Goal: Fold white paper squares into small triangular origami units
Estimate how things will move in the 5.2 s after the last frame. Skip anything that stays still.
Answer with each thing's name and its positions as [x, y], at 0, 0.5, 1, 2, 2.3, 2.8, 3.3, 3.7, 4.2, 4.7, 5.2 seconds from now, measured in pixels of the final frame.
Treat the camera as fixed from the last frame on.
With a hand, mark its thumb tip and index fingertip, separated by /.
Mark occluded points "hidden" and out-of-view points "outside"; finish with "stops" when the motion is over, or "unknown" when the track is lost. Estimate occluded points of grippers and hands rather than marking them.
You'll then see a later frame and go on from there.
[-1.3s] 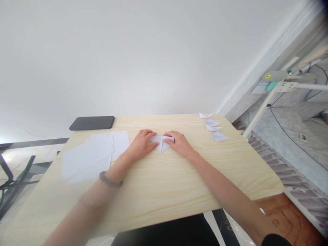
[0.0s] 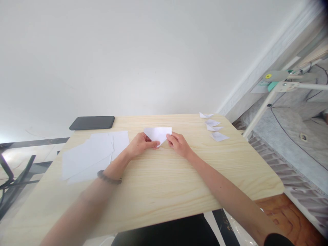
white paper origami piece: [158, 135] [158, 135] [159, 139] [159, 141] [158, 142] [158, 145] [158, 143] [158, 143] [159, 141] stops
left hand: [160, 143]/[158, 146] [154, 131]/[159, 140] [154, 140]/[155, 133] [154, 140]/[156, 138] [154, 140]/[156, 139] [150, 141]/[154, 141] [150, 144]/[152, 145] [154, 143]/[155, 140] [159, 143]/[158, 137] [159, 139]/[156, 134] [160, 141]/[157, 132]
right hand: [168, 135]/[171, 143] [168, 135]/[173, 143] [167, 139]/[166, 132] [165, 140]/[160, 135] [162, 141]/[161, 139] [166, 142]/[162, 143] [166, 145]/[166, 146] [164, 146]/[163, 142] [166, 144]/[165, 139] [164, 141]/[165, 139] [163, 142]/[164, 143]

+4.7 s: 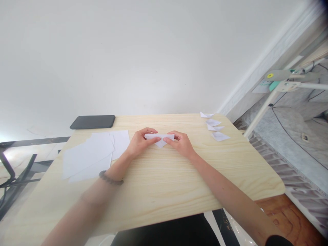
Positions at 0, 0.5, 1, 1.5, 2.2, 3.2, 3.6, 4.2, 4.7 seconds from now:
left hand: [160, 138]/[157, 133] [161, 140]/[158, 131] [158, 140]/[160, 132] [155, 140]/[159, 135] [156, 140]/[157, 139] [154, 141]/[157, 140] [155, 139]/[156, 144] [156, 141]/[156, 143] [154, 138]/[156, 144]
right hand: [165, 140]/[165, 139] [164, 141]/[164, 143] [169, 138]/[170, 142] [169, 138]/[169, 141] [172, 142]/[164, 142] [172, 142]/[169, 148] [172, 139]/[170, 145] [169, 139]/[167, 144] [172, 140]/[169, 146]

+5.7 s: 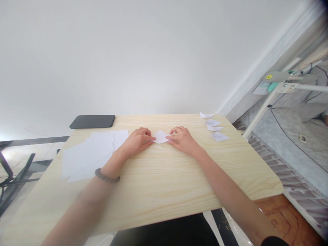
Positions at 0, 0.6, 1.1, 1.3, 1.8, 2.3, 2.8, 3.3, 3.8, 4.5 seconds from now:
right hand: [169, 142]/[167, 140] [169, 139]/[165, 139] [169, 140]/[168, 143] [169, 138]/[166, 138] [169, 136]/[164, 136] [169, 137]/[165, 136] [171, 138]/[168, 136] [168, 141]/[163, 140] [166, 139]/[163, 138] [164, 141]/[160, 141]

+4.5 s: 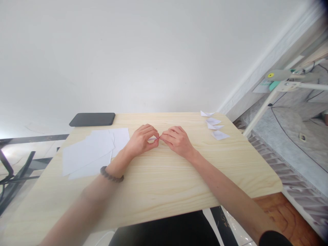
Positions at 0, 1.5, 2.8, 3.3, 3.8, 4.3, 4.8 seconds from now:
left hand: [157, 139]/[159, 139] [159, 138]/[159, 139] [156, 137]/[158, 137] [156, 138]/[158, 138] [156, 138]/[156, 138] [159, 140]/[158, 141] [158, 142]/[151, 140]
right hand: [164, 139]/[161, 139] [167, 139]/[165, 139] [166, 142]/[171, 142] [164, 141]/[168, 131] [169, 138]/[168, 138] [165, 141]/[163, 141] [166, 141]/[165, 141]

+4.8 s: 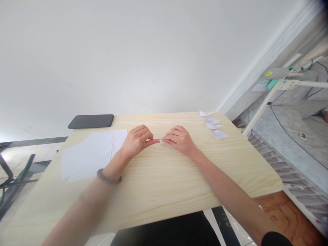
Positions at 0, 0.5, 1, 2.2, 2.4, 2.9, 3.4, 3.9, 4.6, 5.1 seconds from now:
white paper origami piece: [160, 141] [160, 138] [159, 138] [160, 134] [157, 131] [157, 134] [161, 135] [161, 133] [156, 136] [148, 147]
left hand: [157, 143]/[150, 141] [155, 139]/[156, 140] [159, 141]/[159, 128] [156, 138]/[160, 135] [155, 135]/[156, 131] [158, 137]/[158, 133] [158, 140]/[161, 137] [153, 136]/[161, 130] [157, 137]/[157, 134] [156, 137]/[157, 142]
right hand: [165, 142]/[163, 141] [166, 140]/[163, 139] [167, 139]/[161, 140] [167, 135]/[164, 133] [167, 136]/[164, 134] [167, 137]/[163, 132] [165, 138]/[163, 137] [167, 135]/[163, 135] [167, 138]/[163, 136] [164, 143]/[159, 142]

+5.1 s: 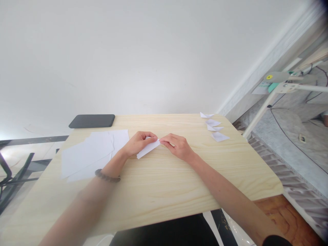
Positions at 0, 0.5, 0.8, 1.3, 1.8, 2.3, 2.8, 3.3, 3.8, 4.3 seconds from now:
white paper origami piece: [149, 148] [151, 151] [151, 152] [150, 152] [150, 152] [149, 152] [149, 152] [149, 152] [161, 135] [165, 138]
left hand: [157, 138]/[158, 143] [159, 141]/[159, 144] [160, 145]/[160, 147] [159, 145]/[160, 147] [160, 145]/[160, 148] [159, 146]/[160, 148] [160, 146]/[160, 149] [160, 145]/[160, 148] [156, 137]/[155, 135] [158, 137]/[154, 136]
right hand: [164, 144]/[160, 143] [164, 145]/[162, 141] [164, 146]/[166, 151] [163, 149]/[167, 153] [166, 149]/[165, 154] [165, 149]/[165, 153] [166, 150]/[166, 154] [164, 150]/[167, 154] [170, 137]/[167, 134] [167, 140]/[165, 137]

